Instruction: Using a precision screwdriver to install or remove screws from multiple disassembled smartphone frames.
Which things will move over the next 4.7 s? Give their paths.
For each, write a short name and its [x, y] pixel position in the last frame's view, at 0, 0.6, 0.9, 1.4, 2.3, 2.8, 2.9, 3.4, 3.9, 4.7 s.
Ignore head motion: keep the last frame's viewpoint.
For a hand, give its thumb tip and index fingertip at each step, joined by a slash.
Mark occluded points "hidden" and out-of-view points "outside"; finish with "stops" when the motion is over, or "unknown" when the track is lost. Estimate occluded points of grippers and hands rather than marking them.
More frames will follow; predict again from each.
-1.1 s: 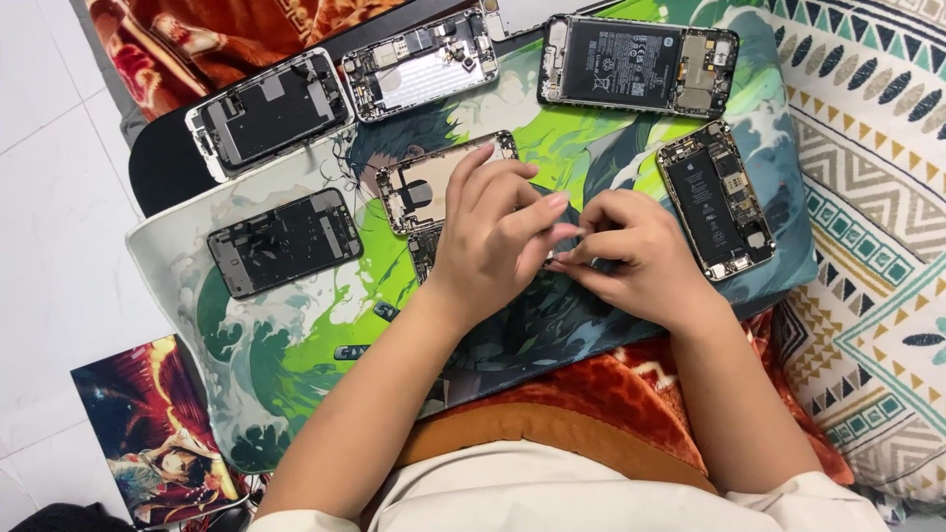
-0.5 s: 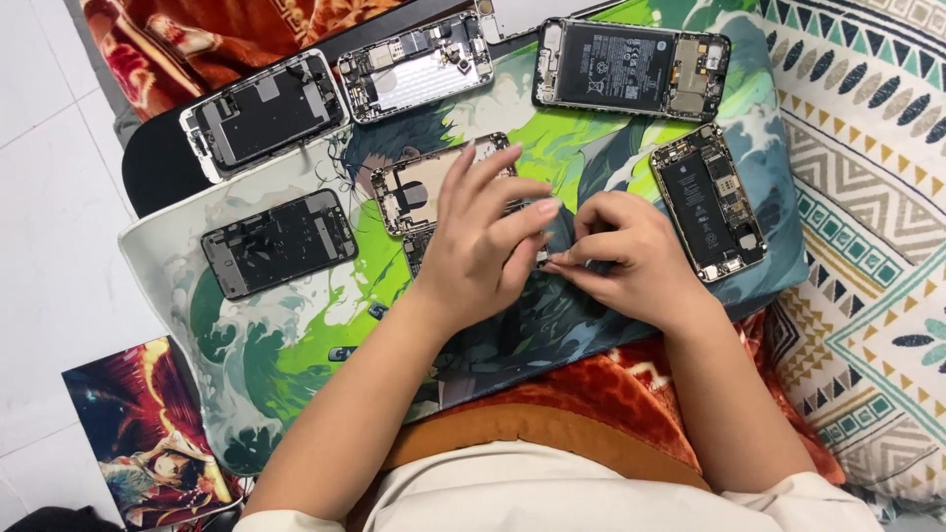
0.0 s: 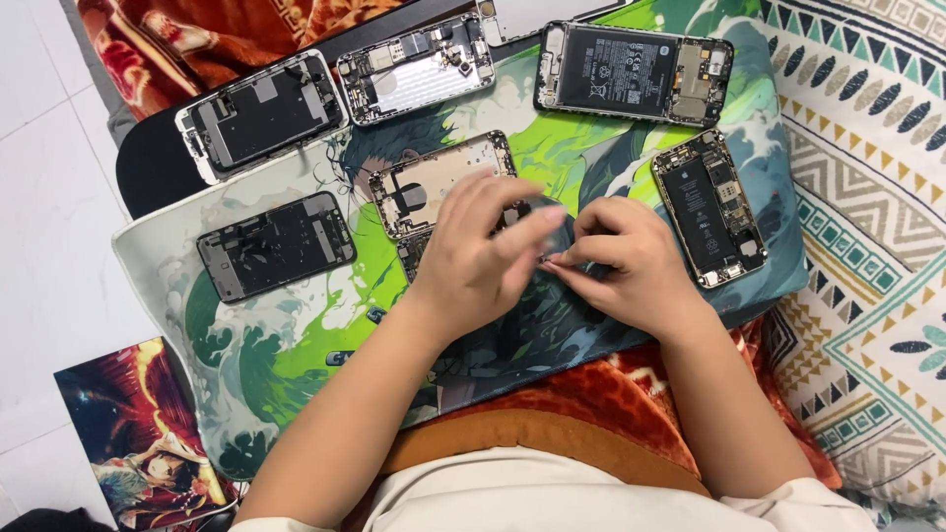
gray precision screwdriver: [513, 217] [542, 251] [540, 244] [541, 245] [521, 229] [519, 232] [520, 235] [532, 245] [520, 234] [500, 230]
left hand: [548, 232]/[568, 206] [564, 255]/[547, 221] [556, 253]/[539, 217] [558, 251]/[544, 215] [527, 233]/[534, 198] [528, 238]/[528, 202] [530, 243]/[526, 206] [544, 248]/[538, 216] [525, 238]/[526, 204] [554, 235]/[555, 202]
right hand: [554, 255]/[567, 263] [559, 252]/[566, 253] [561, 253]/[566, 251] [560, 252]/[565, 250] [534, 264]/[561, 248] [543, 256]/[553, 236] [548, 251]/[551, 237] [556, 249]/[552, 246] [536, 274]/[551, 237] [539, 262]/[559, 242]

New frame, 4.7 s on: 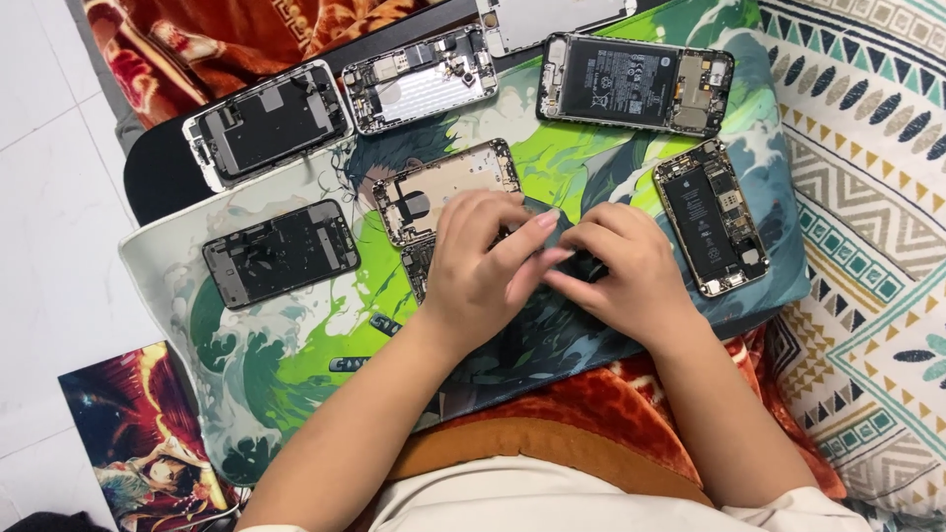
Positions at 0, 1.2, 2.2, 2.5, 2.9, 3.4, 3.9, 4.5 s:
gray precision screwdriver: [504, 235] [523, 233] [392, 178] [425, 187] [424, 186] [413, 186] [393, 174] [397, 173]
left hand: [557, 240]/[559, 208] [571, 257]/[572, 228] [413, 193]/[363, 142] [443, 197]/[410, 150] [444, 201]/[405, 151] [437, 200]/[378, 150] [421, 187]/[361, 138] [422, 185]/[359, 136]
right hand: [541, 267]/[562, 247] [545, 260]/[563, 249] [536, 270]/[555, 253] [535, 267]/[552, 254] [539, 264]/[550, 249] [468, 219]/[472, 208] [476, 212]/[473, 208] [482, 204]/[475, 196]

